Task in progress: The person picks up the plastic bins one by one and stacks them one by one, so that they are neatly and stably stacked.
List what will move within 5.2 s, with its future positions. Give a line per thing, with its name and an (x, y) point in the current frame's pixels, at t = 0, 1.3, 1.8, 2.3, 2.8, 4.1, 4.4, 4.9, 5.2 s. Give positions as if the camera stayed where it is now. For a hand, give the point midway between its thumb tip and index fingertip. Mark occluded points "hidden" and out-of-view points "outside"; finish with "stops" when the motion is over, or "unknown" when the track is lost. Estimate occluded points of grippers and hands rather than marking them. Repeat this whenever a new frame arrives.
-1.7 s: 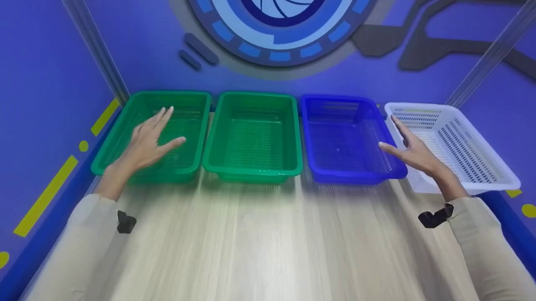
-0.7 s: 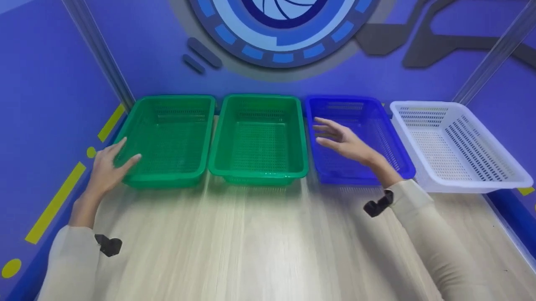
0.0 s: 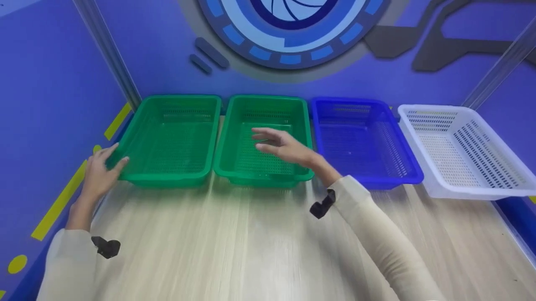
green plastic basket: (170, 140) (160, 145) (159, 145) (157, 135) (162, 123) (218, 105) (234, 108) (253, 115) (259, 119)
left hand: (126, 153) (107, 163) (109, 170) (105, 163) (107, 156) (164, 136) (182, 137) (200, 139) (208, 142)
right hand: (259, 142) (206, 177) (204, 176) (205, 165) (215, 149) (280, 123) (294, 125) (309, 134) (312, 138)

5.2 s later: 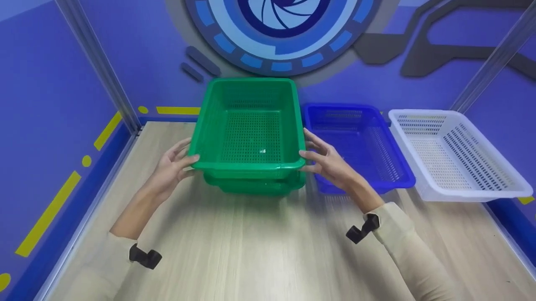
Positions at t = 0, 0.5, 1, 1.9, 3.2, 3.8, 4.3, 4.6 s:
green plastic basket: (251, 126) (255, 134) (257, 141) (257, 147) stops
left hand: (199, 151) (206, 154) (211, 158) (212, 167) (233, 146) (304, 147) (319, 144) (321, 151)
right hand: (305, 144) (308, 150) (307, 155) (300, 160) (343, 148) (392, 145) (404, 148) (404, 148)

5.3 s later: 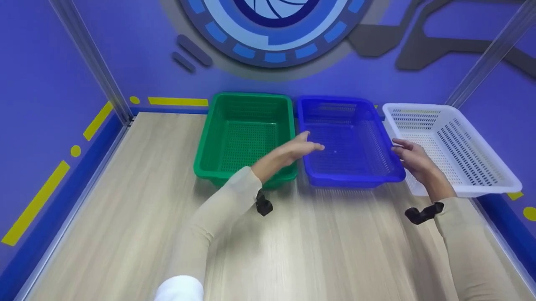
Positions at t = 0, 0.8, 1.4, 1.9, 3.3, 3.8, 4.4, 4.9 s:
blue plastic basket: (347, 140) (349, 141) (357, 137) (362, 133) (348, 110) (319, 107) (287, 111) (271, 113)
left hand: (317, 143) (317, 142) (317, 140) (316, 140) (296, 114) (267, 111) (239, 114) (221, 117)
right hand: (393, 148) (393, 153) (403, 149) (412, 146) (412, 131) (384, 127) (352, 127) (333, 129)

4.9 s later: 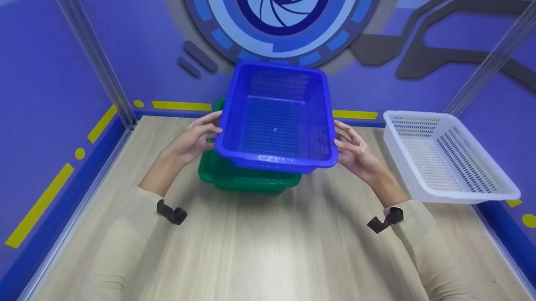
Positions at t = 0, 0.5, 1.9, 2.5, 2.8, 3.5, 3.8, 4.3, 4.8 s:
blue plastic basket: (277, 118) (269, 121) (255, 136) (254, 140) stops
left hand: (228, 122) (218, 128) (211, 143) (209, 150) (209, 152) (250, 141) (292, 152) (371, 189) (388, 185)
right hand: (337, 135) (327, 135) (306, 150) (302, 159) (303, 159) (362, 149) (397, 149) (469, 156) (502, 177)

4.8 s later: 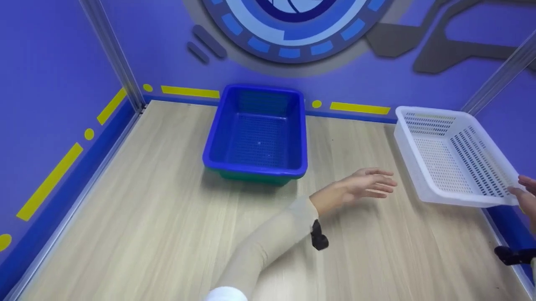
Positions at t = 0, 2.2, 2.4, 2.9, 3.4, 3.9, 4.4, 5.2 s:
white plastic basket: (457, 156) (446, 164) (445, 166) (443, 167) (449, 152) (448, 139) (436, 130) (418, 118)
left hand: (394, 183) (402, 178) (400, 174) (400, 175) (402, 166) (397, 152) (385, 143) (367, 126)
right hand: (517, 182) (489, 205) (487, 203) unknown

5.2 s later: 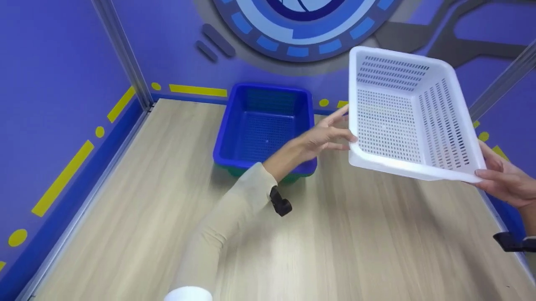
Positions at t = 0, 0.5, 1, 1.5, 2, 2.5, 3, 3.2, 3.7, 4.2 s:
white plastic basket: (410, 115) (384, 109) (350, 103) (348, 101) (349, 100) (347, 99) (347, 99) (346, 99) (344, 106) (342, 111)
left hand: (360, 125) (328, 114) (291, 103) (291, 104) (291, 105) (291, 107) (290, 107) (289, 108) (288, 113) (288, 114)
right hand: (469, 155) (445, 147) (416, 124) (412, 122) (413, 121) (413, 125) (412, 126) (412, 125) (409, 126) (405, 131)

